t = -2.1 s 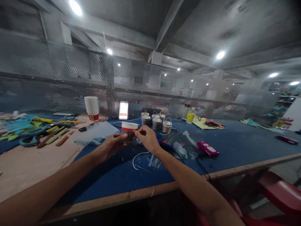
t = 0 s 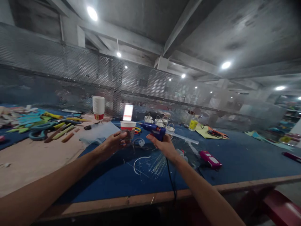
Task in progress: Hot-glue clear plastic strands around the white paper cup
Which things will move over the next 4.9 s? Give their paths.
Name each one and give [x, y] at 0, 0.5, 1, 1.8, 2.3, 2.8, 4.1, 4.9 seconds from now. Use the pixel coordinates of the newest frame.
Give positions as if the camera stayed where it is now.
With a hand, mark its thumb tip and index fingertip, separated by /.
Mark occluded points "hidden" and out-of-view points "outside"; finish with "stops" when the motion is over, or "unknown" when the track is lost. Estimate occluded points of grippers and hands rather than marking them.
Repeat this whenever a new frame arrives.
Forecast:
blue hot glue gun: [156, 131] [148, 139] [148, 140] [147, 142] [148, 141] stops
right hand: [147, 136]/[148, 139] [143, 145]/[145, 146] [143, 145]/[150, 149] [143, 145]/[149, 149] [144, 145]/[150, 149] [144, 145]/[150, 149] stops

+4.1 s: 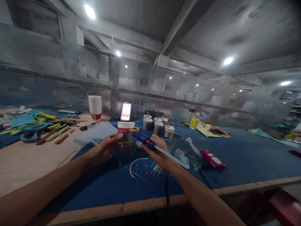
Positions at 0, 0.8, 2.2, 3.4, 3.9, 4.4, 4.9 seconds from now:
left hand: [126, 134]/[131, 135] [126, 134]/[130, 135] [123, 134]/[131, 134] [122, 133]/[130, 132] [121, 133]/[129, 131] stops

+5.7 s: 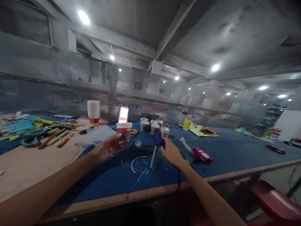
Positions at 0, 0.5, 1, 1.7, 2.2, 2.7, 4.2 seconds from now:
white and red paper cup with wrapped strands: [124, 132] [125, 133] [123, 130] [127, 132] [128, 133] [129, 135] [131, 136]
blue hot glue gun: [159, 139] [157, 146] [164, 150] stops
left hand: [123, 135]/[127, 133] [125, 135]/[128, 132] [125, 134]/[127, 131] [126, 135]/[131, 133] [127, 136]/[133, 134] [127, 137]/[133, 136] [131, 137]/[131, 137]
right hand: [162, 146]/[161, 139] [159, 148]/[159, 141] [128, 141]/[130, 142] [137, 133]/[136, 138] [138, 134]/[138, 139] [138, 135]/[136, 139] [139, 135]/[139, 140]

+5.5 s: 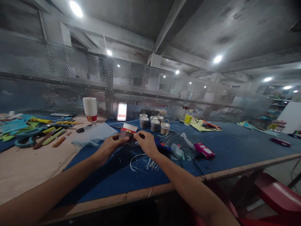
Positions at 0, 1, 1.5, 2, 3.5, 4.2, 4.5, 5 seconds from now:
white and red paper cup with wrapped strands: [128, 132] [126, 131] [123, 128] [125, 128] [128, 131] [129, 132] [126, 130] [123, 128]
left hand: [131, 137]/[131, 136] [127, 134]/[129, 134] [121, 130]/[125, 131] [123, 131]/[127, 132] [127, 134]/[130, 132] [128, 136]/[130, 134] [126, 133]/[129, 132] [123, 132]/[125, 130]
right hand: [134, 134]/[134, 139] [132, 133]/[134, 136] [127, 142]/[128, 146] [131, 135]/[132, 136] [137, 132]/[137, 136] [137, 133]/[138, 137] [134, 131]/[135, 134] [130, 140]/[130, 141]

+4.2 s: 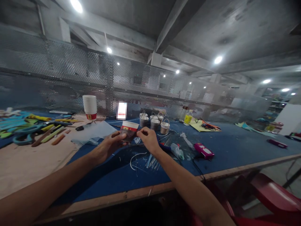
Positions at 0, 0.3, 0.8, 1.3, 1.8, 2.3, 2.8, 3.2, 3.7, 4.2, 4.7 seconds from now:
white and red paper cup with wrapped strands: [129, 131] [126, 129] [123, 127] [125, 128] [124, 129] [123, 127] [125, 127] stops
blue hot glue gun: [164, 148] [164, 148] [164, 148] [156, 145] [157, 143] [159, 123] [152, 128] [146, 133] [145, 134] stops
left hand: [128, 135]/[130, 133] [127, 132]/[129, 131] [123, 131]/[126, 129] [125, 132]/[125, 131] [125, 132]/[125, 131] [123, 131]/[126, 130] [124, 131]/[128, 130] [125, 132]/[129, 131] stops
right hand: [137, 132]/[138, 136] [135, 130]/[136, 133] [130, 139]/[130, 140] [161, 146]/[162, 143] [160, 146]/[162, 144] [155, 129]/[154, 129] unknown

